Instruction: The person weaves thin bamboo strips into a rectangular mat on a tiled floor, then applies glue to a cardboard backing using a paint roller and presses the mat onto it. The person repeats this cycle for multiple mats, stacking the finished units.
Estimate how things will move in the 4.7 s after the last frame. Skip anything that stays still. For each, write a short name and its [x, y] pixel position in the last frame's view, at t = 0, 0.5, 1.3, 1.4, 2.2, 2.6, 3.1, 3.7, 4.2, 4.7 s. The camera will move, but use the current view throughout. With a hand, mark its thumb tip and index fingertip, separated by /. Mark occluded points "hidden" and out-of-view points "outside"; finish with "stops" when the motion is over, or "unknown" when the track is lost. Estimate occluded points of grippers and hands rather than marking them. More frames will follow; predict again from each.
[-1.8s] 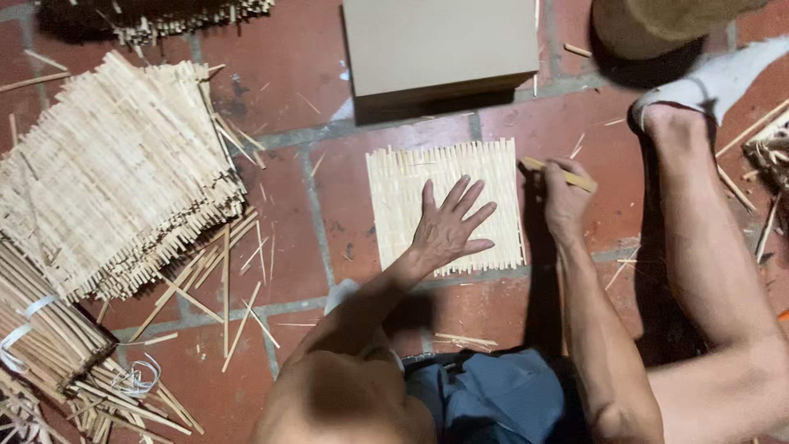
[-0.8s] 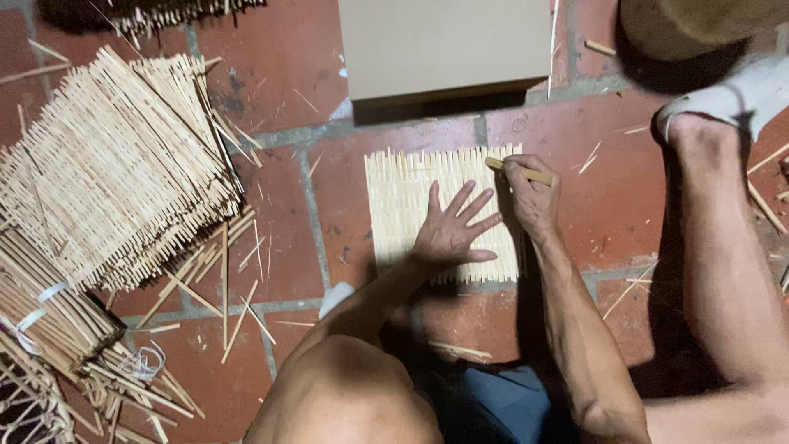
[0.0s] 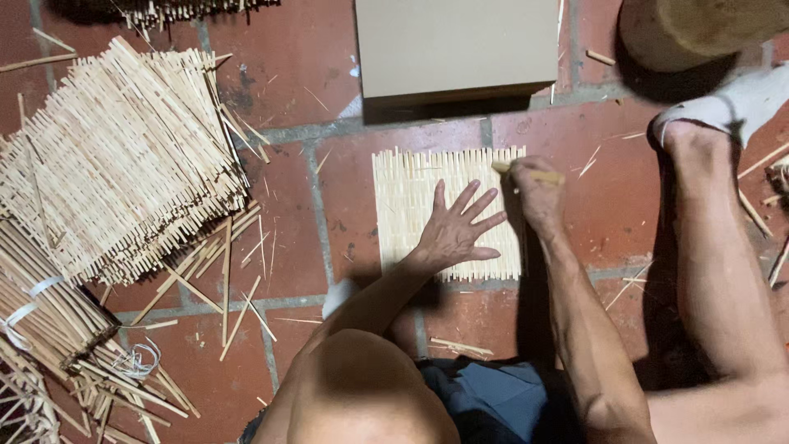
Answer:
flat bamboo stick tool: [529, 173] [539, 165] [510, 166] [511, 171] [505, 309] [504, 299] [503, 292] [487, 294] [484, 292] [496, 270]
left hand: [497, 258]/[502, 213] [496, 258]/[506, 213] [498, 258]/[500, 218] [498, 259]/[499, 219] [486, 234]/[497, 207] [491, 237]/[506, 214] [491, 232]/[506, 207] [480, 235]/[495, 201] stops
right hand: [522, 165]/[517, 163] [528, 161]/[525, 157] [502, 161]/[499, 157] [501, 163]/[497, 161] [499, 311]/[499, 287] [498, 300]/[505, 299] [498, 292]/[504, 295] [486, 299]/[491, 298] [484, 295]/[489, 294] [499, 275]/[502, 269]

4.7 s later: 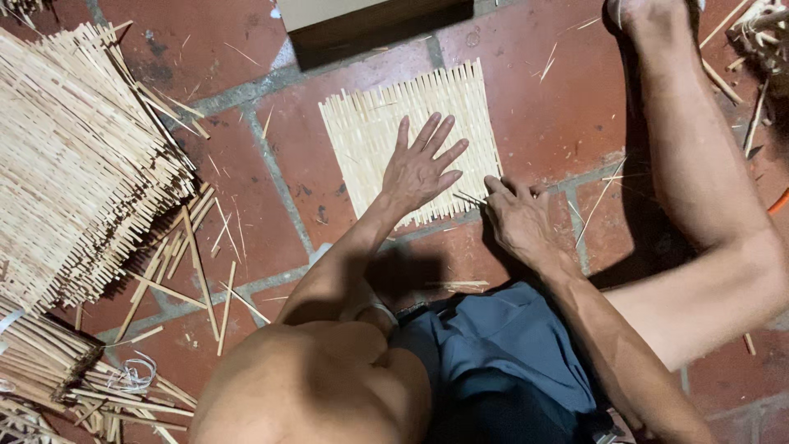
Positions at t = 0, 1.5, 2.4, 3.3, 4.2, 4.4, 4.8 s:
flat bamboo stick tool: [486, 206] [485, 123] [452, 238] [422, 242] [416, 243] [408, 247] [397, 246]
left hand: [460, 175]/[466, 141] [457, 168]/[455, 132] [446, 176]/[444, 133] [416, 178]/[413, 132] stops
right hand: [490, 210]/[492, 203] [485, 130]/[489, 130] [449, 239]/[453, 241] [417, 250]/[423, 249] [411, 249]/[419, 249] [407, 256]/[413, 253] [392, 250]/[399, 251]

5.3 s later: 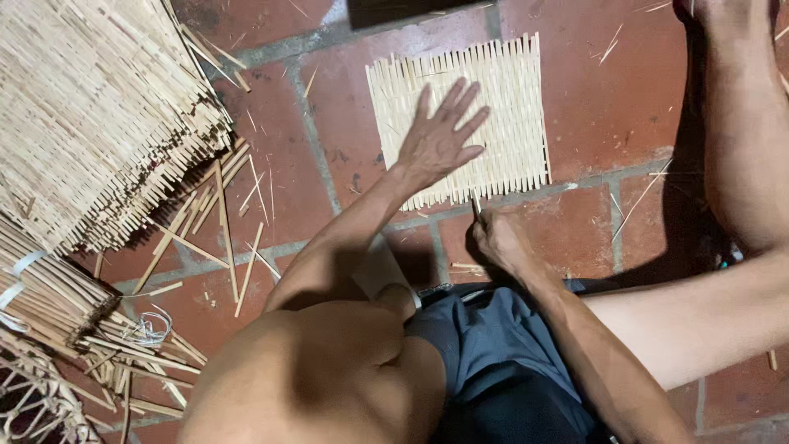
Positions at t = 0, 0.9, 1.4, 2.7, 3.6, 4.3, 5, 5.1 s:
small woven bamboo mat: [461, 122] [461, 122] [461, 122] [474, 151] [470, 150] [471, 150] [475, 145] [475, 145]
flat bamboo stick tool: [480, 220] [493, 220] [511, 213] [541, 61] [518, 46] [504, 53] [475, 37] [471, 43]
left hand: [483, 152]/[488, 110] [489, 153]/[496, 112] [506, 155]/[517, 116] [519, 207]/[533, 155] [505, 205]/[512, 154] [504, 206]/[512, 156] [487, 199]/[487, 145] [486, 201]/[487, 146]
right hand: [479, 224]/[482, 225] [491, 226]/[495, 229] [507, 217]/[510, 220] [534, 65]/[533, 71] [508, 49]/[508, 57] [499, 56]/[496, 61] [467, 43]/[465, 49] [465, 46]/[464, 52]

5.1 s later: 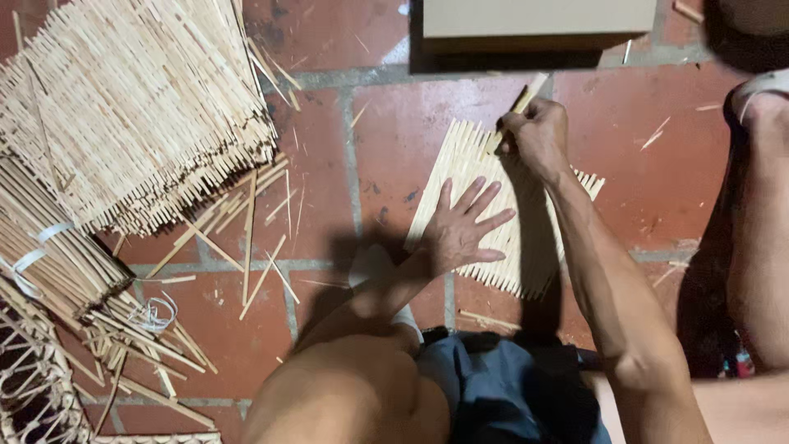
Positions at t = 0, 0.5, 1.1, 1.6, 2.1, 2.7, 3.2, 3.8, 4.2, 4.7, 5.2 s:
small woven bamboo mat: [502, 208] [492, 208] [490, 207] [485, 209] [485, 214] [475, 203] [475, 203] [481, 196] [483, 192] [486, 197] [486, 197]
flat bamboo stick tool: [517, 112] [513, 102] [472, 99] [558, 99] [586, 127] [626, 209] stops
left hand: [502, 262]/[513, 210] [507, 252]/[506, 205] [501, 250]/[481, 222] [505, 253]/[510, 206] [523, 278]/[543, 228] [438, 203]/[433, 177] [397, 214]/[392, 190] [400, 189]/[386, 163] [405, 185]/[395, 152] [379, 182]/[375, 171] [493, 195]/[496, 175]
right hand: [510, 113]/[508, 118] [506, 101]/[506, 108] [467, 103]/[464, 107] [552, 97]/[547, 106] [572, 131]/[567, 131] [633, 213]/[628, 212] [575, 230]/[570, 225] [561, 208]/[565, 196] [569, 200]/[575, 187] outside outside

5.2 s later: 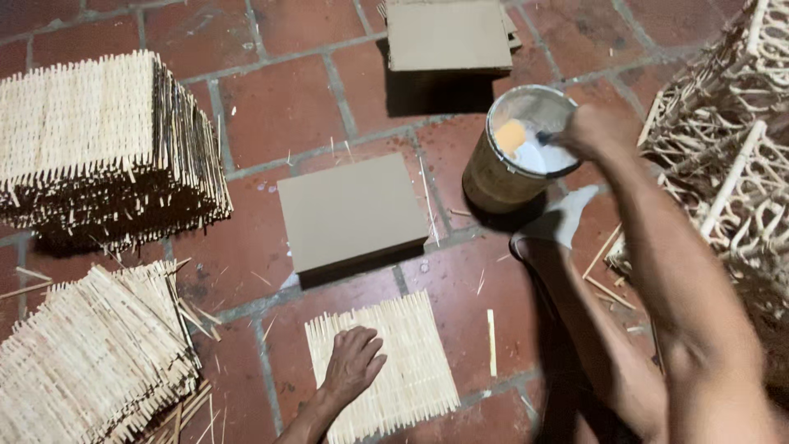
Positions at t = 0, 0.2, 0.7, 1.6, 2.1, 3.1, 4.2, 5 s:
paint roller with black handle: [528, 137] [520, 147] [550, 142] [508, 136] [381, 191] [326, 173] [357, 199] [375, 222]
right hand: [545, 144]/[576, 141] [532, 151]/[563, 144] [575, 191]/[591, 187] [536, 191]/[533, 188] [433, 185]/[432, 172] [369, 164]/[363, 148] [378, 223]/[385, 222] [414, 215]/[410, 203]

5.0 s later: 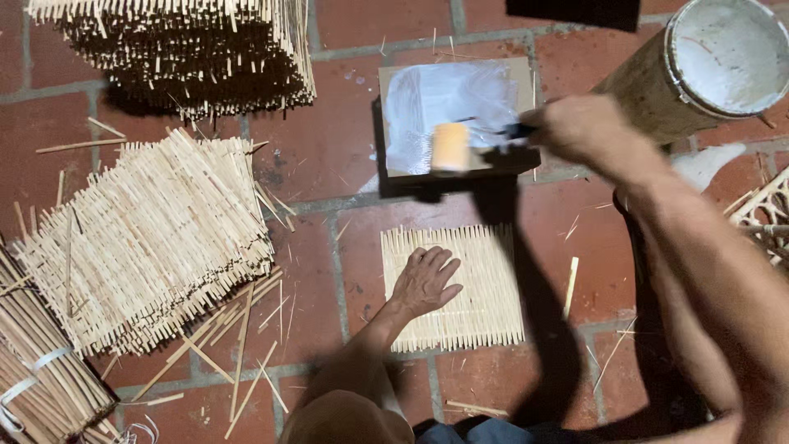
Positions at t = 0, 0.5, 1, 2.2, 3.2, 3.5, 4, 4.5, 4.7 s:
paint roller with black handle: [478, 141] [539, 177] [539, 63] [428, 178] [491, 123] [415, 109] [516, 73] [448, 55] [567, 45]
right hand: [531, 140]/[525, 125] [571, 231]/[574, 215] [560, 100]/[574, 99] [443, 227]/[455, 225] [534, 132]/[538, 111] [463, 113]/[463, 95] [563, 69]/[568, 51] [489, 46]/[488, 31] [597, 30]/[599, 13]

